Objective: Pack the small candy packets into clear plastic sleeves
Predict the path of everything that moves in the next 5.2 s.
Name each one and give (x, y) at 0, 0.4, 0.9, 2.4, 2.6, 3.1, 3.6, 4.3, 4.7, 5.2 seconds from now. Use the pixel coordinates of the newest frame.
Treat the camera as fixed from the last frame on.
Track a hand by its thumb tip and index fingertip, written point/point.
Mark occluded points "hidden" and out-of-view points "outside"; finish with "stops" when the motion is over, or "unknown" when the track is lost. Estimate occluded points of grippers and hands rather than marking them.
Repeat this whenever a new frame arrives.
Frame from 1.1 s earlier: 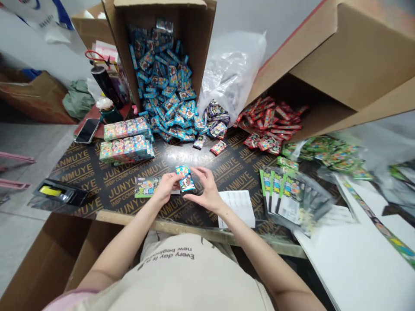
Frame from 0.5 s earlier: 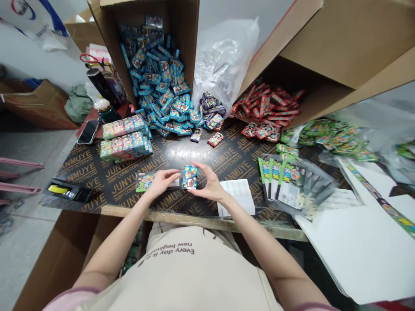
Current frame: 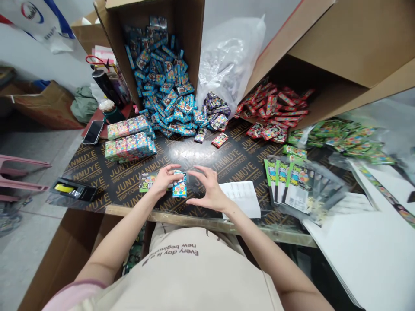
blue candy packet: (180, 185) (195, 178) (191, 180) hidden hidden hidden hidden hidden hidden hidden
purple candy packet: (200, 136) (200, 136) (200, 136) (196, 172) (197, 177) (208, 166) (203, 180) hidden hidden hidden
red candy packet: (220, 140) (220, 140) (220, 140) (220, 140) (220, 140) (220, 140) (220, 140) (204, 151) (204, 177) (204, 180)
clear printed plastic sleeve: (156, 182) (160, 181) (167, 182) (169, 181) (169, 181) (173, 176) (178, 179) (177, 176) (175, 176) (175, 180)
left hand: (184, 175)/(180, 167) (179, 194)/(179, 167) (179, 192)/(179, 163) (197, 172)/(192, 168) (194, 171)/(199, 172) (191, 181)/(190, 166) (184, 188)/(188, 160) (193, 168)/(190, 159) (184, 187)/(188, 161) (183, 191)/(188, 163)
right hand: (185, 200)/(188, 180) (193, 189)/(193, 168) (192, 190)/(191, 168) (195, 185)/(202, 158) (191, 189)/(193, 164) (200, 178)/(206, 155) (199, 191)/(197, 164) (205, 159)/(207, 139) (206, 186)/(201, 164) (207, 190)/(198, 166)

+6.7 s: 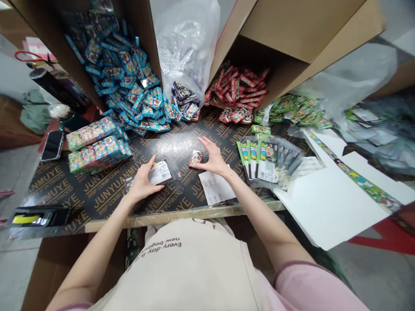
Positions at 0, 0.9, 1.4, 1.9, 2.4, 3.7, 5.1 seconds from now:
green candy packet: hidden hidden (254, 124) (183, 168) (190, 162) hidden hidden
clear printed plastic sleeve: (150, 176) (158, 173) (157, 176) (152, 175) (158, 175) (181, 190) (186, 193)
left hand: (164, 185)/(157, 156) (171, 178)/(162, 150) (172, 176)/(169, 161) (186, 165)/(184, 173) (168, 183)/(162, 156) (170, 169)/(169, 163) (180, 172)/(179, 174)
right hand: (190, 170)/(193, 143) (193, 165)/(190, 149) (248, 128)/(269, 117) (198, 168)/(188, 159) (189, 174)/(190, 152) (190, 161)/(189, 157) (188, 170)/(189, 170)

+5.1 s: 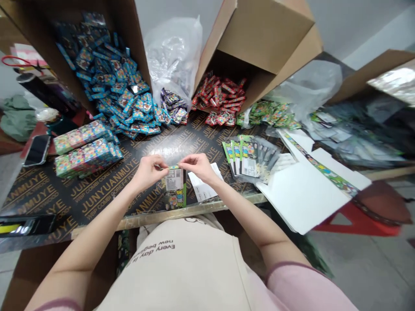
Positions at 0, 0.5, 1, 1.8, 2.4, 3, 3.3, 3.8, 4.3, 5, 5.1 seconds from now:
clear printed plastic sleeve: (175, 187) (176, 186) (175, 186) (175, 185) (175, 186) (174, 186) (173, 186) (171, 187) (157, 184) stops
white label sheet: (206, 182) (207, 184) (208, 183) (208, 177) (204, 182) (199, 181) (199, 177) (196, 181) (193, 177) (196, 187) (197, 184)
left hand: (170, 168)/(169, 170) (172, 169)/(177, 169) (171, 168)/(175, 168) (170, 169)/(174, 168) (169, 169)/(174, 168) (169, 169)/(173, 168) (169, 169)/(169, 170) (169, 171)/(167, 172) (150, 167)/(148, 161) (184, 168)/(181, 167) unknown
right hand: (177, 166)/(178, 166) (207, 168)/(203, 164) (205, 169)/(205, 166) (209, 167)/(203, 166) (201, 169)/(204, 171) (201, 170)/(198, 172) (200, 160)/(199, 163) (167, 167)/(173, 168) (198, 164)/(201, 155) (197, 167)/(193, 172) (201, 162)/(197, 164)

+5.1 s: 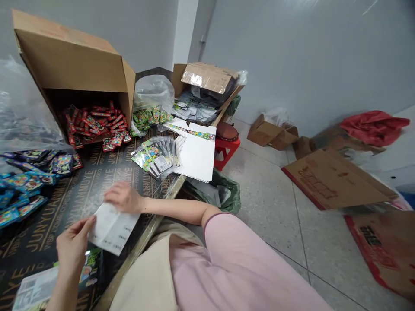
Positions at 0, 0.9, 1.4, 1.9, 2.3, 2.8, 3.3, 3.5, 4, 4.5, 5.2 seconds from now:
clear printed plastic sleeve: (57, 281) (55, 269) (54, 275) (58, 284) (61, 283) (66, 280) outside outside outside stops
white label sheet: (114, 225) (84, 231) (84, 231) (84, 231) (84, 231) (84, 231) (84, 231) (103, 210) (113, 207) (120, 180) (120, 180)
clear printed plastic sleeve: hidden hidden hidden hidden hidden hidden hidden hidden hidden (147, 163) (133, 178)
clear printed plastic sleeve: hidden hidden hidden hidden hidden hidden hidden hidden hidden (153, 157) (146, 166)
right hand: (109, 199)/(107, 203) (59, 245)/(58, 221) (55, 243)/(54, 226) (67, 248)/(54, 247) (37, 255)/(55, 246) (34, 269)/(53, 249) (78, 209)/(82, 197) (106, 215)/(103, 205) (114, 218)/(107, 204) (155, 175)/(158, 162) (142, 188)/(138, 190)

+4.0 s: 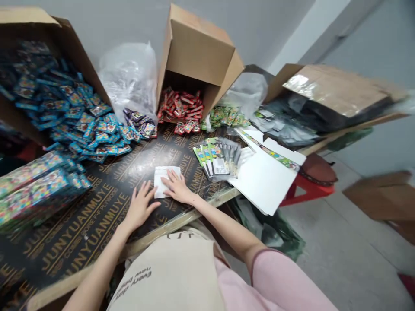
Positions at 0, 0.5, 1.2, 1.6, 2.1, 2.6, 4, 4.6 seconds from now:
white label sheet: (167, 181) (178, 162) stops
clear printed plastic sleeve: hidden (205, 158) (189, 166) (169, 176) (146, 207) (138, 210) (150, 207) (148, 210)
clear printed plastic sleeve: hidden (211, 155) (202, 161) stops
left hand: (153, 200)/(153, 187) (176, 185)/(176, 173) (179, 184)/(177, 177) (171, 184)/(166, 173) (149, 199)/(163, 196) (143, 201)/(148, 191) (140, 188)/(143, 182) (142, 198)/(144, 199)
right hand: (164, 190)/(162, 176) (208, 173)/(216, 162) (194, 178)/(189, 178) (181, 183)/(179, 187) (151, 184)/(154, 176) (145, 192)/(141, 174) (153, 181)/(151, 182) (150, 190)/(150, 190)

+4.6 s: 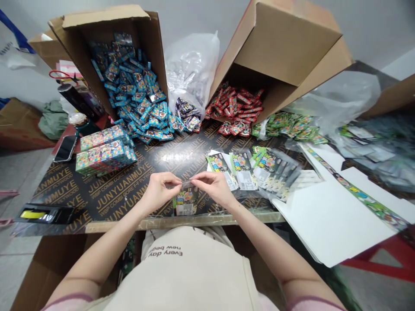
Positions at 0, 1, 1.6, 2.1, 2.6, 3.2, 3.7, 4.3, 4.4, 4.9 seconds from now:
clear printed plastic sleeve: (185, 198) (153, 189) (153, 189) (155, 189) (159, 184) (163, 181) (162, 181) (154, 185) stops
blue candy packet: hidden (164, 133) (175, 178) (186, 190) (182, 179) hidden hidden hidden hidden hidden
bunch of purple candy packets: hidden hidden hidden hidden hidden (191, 116) (194, 140) stops
purple candy packet: hidden hidden hidden hidden hidden hidden (189, 150) (177, 173) (180, 174) (186, 172)
left hand: (183, 185)/(184, 186) (142, 174)/(140, 171) (171, 178)/(175, 174) (171, 199)/(171, 170) (174, 195)/(169, 164) (180, 188)/(175, 166) (180, 186)/(175, 167) (180, 173)/(175, 163) (179, 172)/(174, 162) (180, 175)/(182, 170)
right hand: (192, 181)/(191, 181) (160, 138)/(159, 136) (176, 187)/(172, 165) (186, 201)/(182, 181) (179, 193)/(179, 169) (183, 128)/(185, 117) (188, 150)/(184, 141) (181, 185)/(179, 158) (183, 185)/(180, 162) (187, 182)/(194, 156)

